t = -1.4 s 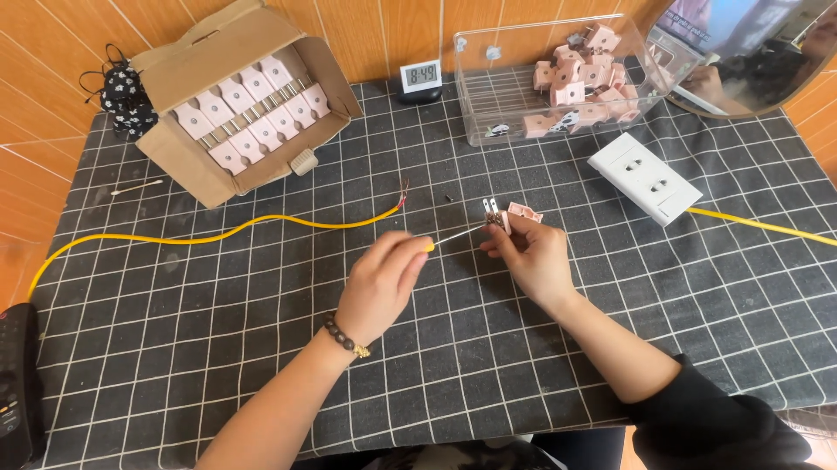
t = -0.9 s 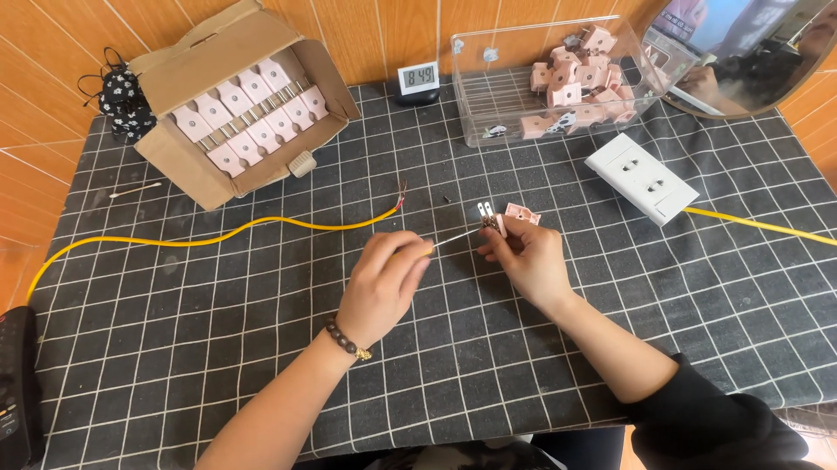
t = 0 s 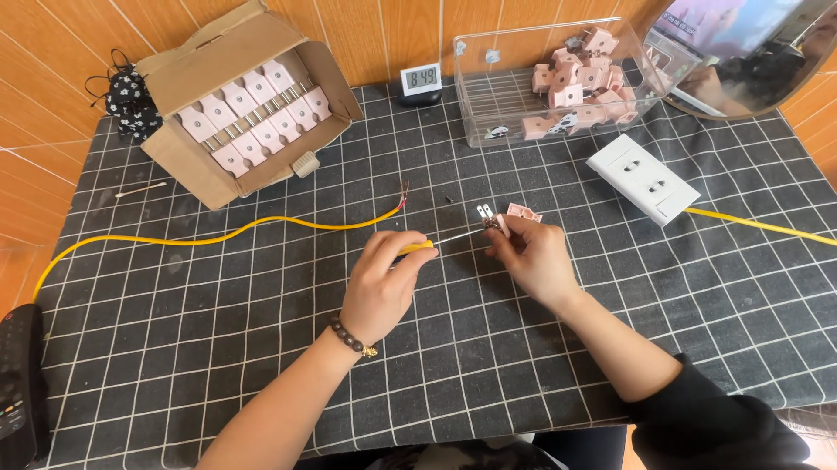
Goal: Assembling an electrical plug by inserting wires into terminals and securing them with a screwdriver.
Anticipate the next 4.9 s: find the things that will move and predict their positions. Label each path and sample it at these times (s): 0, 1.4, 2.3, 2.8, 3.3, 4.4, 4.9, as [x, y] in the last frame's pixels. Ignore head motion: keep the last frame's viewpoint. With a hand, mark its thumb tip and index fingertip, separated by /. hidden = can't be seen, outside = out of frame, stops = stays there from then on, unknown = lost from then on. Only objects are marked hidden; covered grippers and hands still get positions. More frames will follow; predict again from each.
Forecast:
yellow and blue screwdriver: [426, 244] [408, 239] [392, 256] stops
pink plug body with prongs: [494, 225] [490, 231] [489, 240] [474, 264] [477, 255] [459, 266] [459, 266]
pink plug cover: [523, 213] [480, 243] [445, 287] [451, 277] [455, 271] stops
left hand: [416, 256]/[434, 251] [421, 263]/[426, 252] [454, 299]/[447, 281] [466, 300]/[448, 254] [456, 297]/[450, 249] [456, 291]/[450, 248] [452, 288]/[452, 250]
right hand: [491, 232]/[492, 234] [487, 245]/[482, 234] [485, 234]/[474, 237] [470, 261]/[452, 261] [476, 250]/[460, 252] [461, 257]/[439, 255] [467, 258]/[445, 249]

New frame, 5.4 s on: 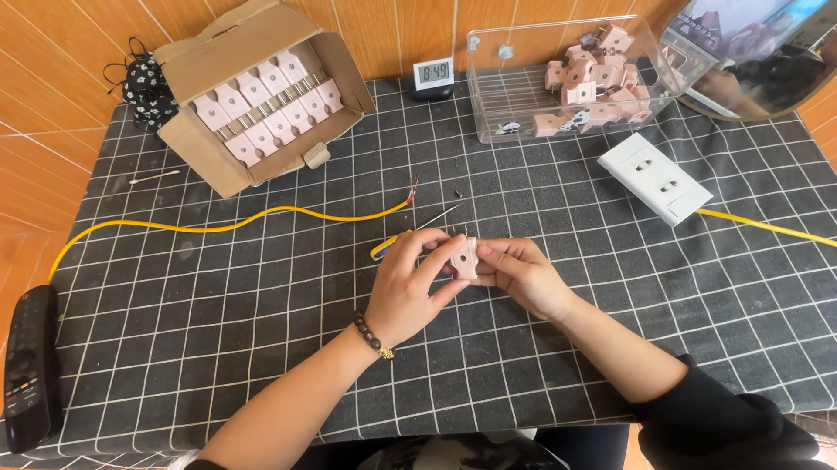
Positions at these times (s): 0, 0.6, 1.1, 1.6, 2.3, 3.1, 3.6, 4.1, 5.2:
pink plug body with prongs: [469, 257] [498, 231] [531, 206] [506, 224] [472, 251] [466, 244] [464, 245] [457, 242] [465, 250]
pink plug cover: [464, 258] [498, 233] [530, 209] [505, 227] [470, 251] [464, 245] [462, 246] [455, 243] [463, 252]
small black screw: [458, 195] [458, 195] hidden hidden [466, 250] [461, 249] hidden hidden hidden
left hand: [463, 277]/[465, 239] [461, 262]/[469, 230] [478, 250]/[486, 235] [452, 263]/[453, 262] [459, 252]/[465, 244] [465, 251]/[450, 237] [465, 248]/[460, 233] [458, 243]/[452, 232] [469, 253]/[463, 239]
right hand: [472, 250]/[450, 240] [490, 228]/[481, 220] [528, 200]/[515, 201] [502, 216]/[495, 220] [466, 267]/[461, 249] [463, 268]/[459, 251] [467, 269]/[461, 246] [506, 247]/[504, 234] [503, 238]/[506, 235]

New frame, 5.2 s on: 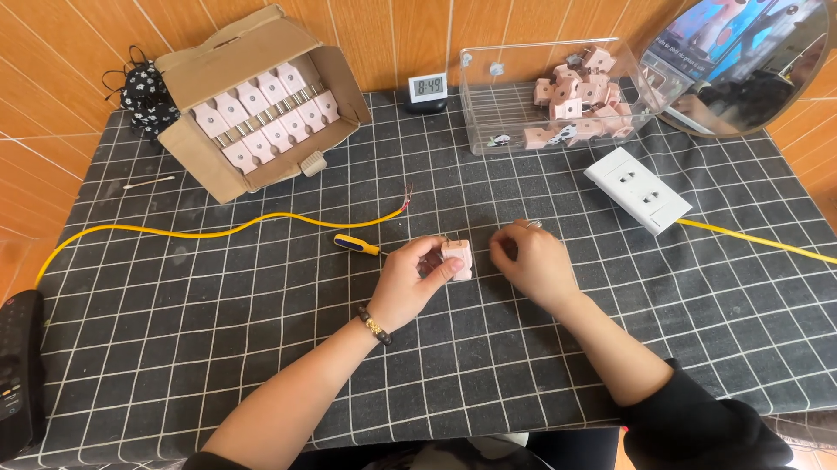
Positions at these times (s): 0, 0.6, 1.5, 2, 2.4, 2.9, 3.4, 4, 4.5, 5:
yellow and blue screwdriver: [369, 248] [369, 248] [385, 250] [409, 236] [441, 231] [448, 246] [446, 246] [437, 240] [435, 238] [440, 243]
pink plug body with prongs: [456, 258] [467, 271] [512, 211] [517, 207] [518, 206] [513, 208] [503, 215] stops
pink plug cover: [455, 260] [462, 272] [510, 213] [517, 208] [517, 207] [510, 209] [498, 216] stops
left hand: [460, 261]/[455, 248] [468, 272]/[467, 250] [370, 263]/[391, 235] [402, 228]/[397, 223] [434, 248]/[435, 234] [443, 259]/[445, 243] [441, 258]/[454, 252] [434, 245]/[434, 227] [433, 243]/[431, 225] [439, 249]/[443, 243]
right hand: [494, 247]/[496, 244] [472, 265]/[465, 272] [508, 220]/[506, 214] [510, 218]/[511, 209] [510, 216]/[513, 209] [500, 223]/[509, 214] [495, 232]/[512, 220] [493, 234]/[512, 222] [493, 231]/[510, 220] [489, 236]/[507, 226]

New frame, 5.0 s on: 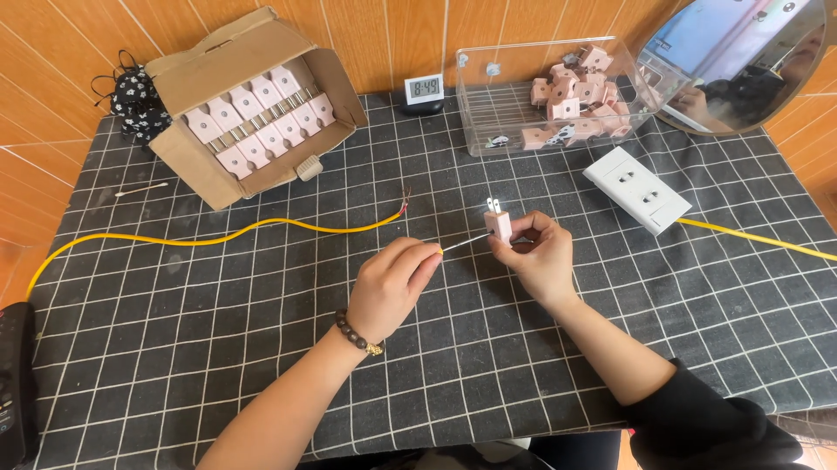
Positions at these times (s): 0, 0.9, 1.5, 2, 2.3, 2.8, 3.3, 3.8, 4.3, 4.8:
right hand: [488, 240]/[506, 229] [495, 234]/[513, 223] [499, 221]/[502, 211] [492, 230]/[501, 216] [493, 235]/[509, 219] [491, 238]/[510, 227] stops

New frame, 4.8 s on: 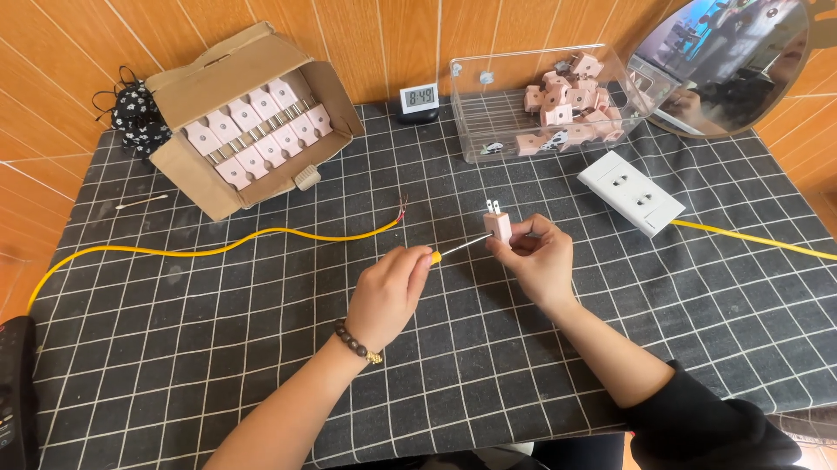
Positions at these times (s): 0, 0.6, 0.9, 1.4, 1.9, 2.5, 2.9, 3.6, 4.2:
yellow and blue screwdriver: [435, 257] [439, 255] [439, 251] [438, 253] [440, 255] [429, 250] [432, 253] [440, 266] [437, 282]
left hand: [427, 261]/[432, 249] [438, 266]/[443, 252] [434, 263]/[440, 252] [433, 265]/[447, 256] [435, 265]/[443, 251] [406, 235]/[427, 236] [424, 255]/[434, 246] [438, 267]/[450, 268] [441, 266]/[464, 275]

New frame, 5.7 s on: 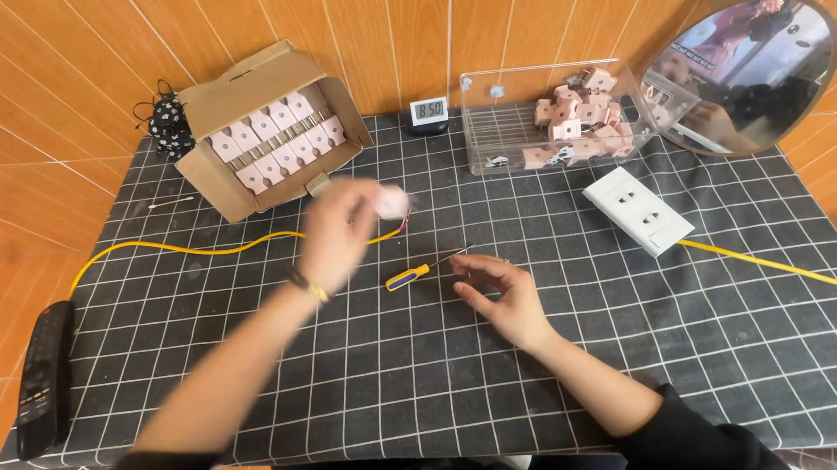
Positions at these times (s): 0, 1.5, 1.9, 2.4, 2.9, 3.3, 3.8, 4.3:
yellow and blue screwdriver: [421, 270] [421, 270] [421, 270] [421, 270] [421, 270] [421, 270] [423, 275] [409, 256]
pink plug body with prongs: [390, 202] [317, 99] stops
pink plug cover: [388, 202] [317, 99] stops
pink two-prong plug: [536, 157] [536, 157] [536, 157] [536, 157] [536, 157] [513, 148] [512, 230] [505, 231]
left hand: [372, 200]/[380, 194] [397, 142]/[405, 136] [547, 139]/[528, 160] [585, 115]/[551, 169] [579, 124]/[546, 158] [514, 144]/[519, 143] [424, 286]/[432, 260] [417, 265]/[397, 261]
right hand: [454, 289]/[455, 260] [472, 273]/[465, 263] [471, 274]/[465, 266] [475, 271]/[469, 262] [476, 270]/[469, 261] [489, 255]/[479, 236] [511, 234]/[495, 232] [519, 235]/[489, 221]

